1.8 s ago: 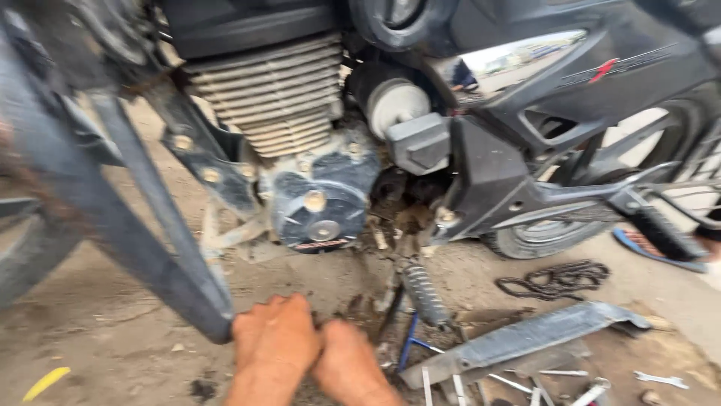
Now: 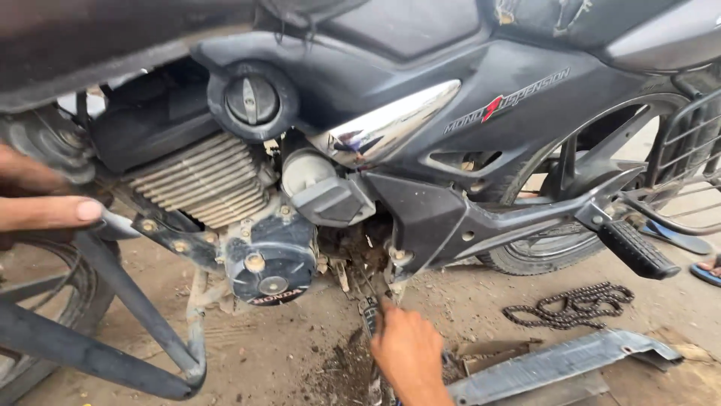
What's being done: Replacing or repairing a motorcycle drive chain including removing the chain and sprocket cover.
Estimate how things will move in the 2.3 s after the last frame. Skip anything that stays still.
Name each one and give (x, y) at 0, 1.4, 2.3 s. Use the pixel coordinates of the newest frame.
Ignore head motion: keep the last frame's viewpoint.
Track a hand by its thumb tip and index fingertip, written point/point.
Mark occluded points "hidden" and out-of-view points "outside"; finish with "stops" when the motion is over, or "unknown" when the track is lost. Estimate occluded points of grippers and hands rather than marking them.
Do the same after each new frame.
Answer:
metal screwdriver: (373, 292) (409, 302) (361, 286)
left hand: (107, 239)/(97, 224) (72, 203)/(85, 195) (93, 214)/(76, 204)
right hand: (391, 332)/(393, 323) (410, 310)/(407, 295) (383, 321)/(380, 306)

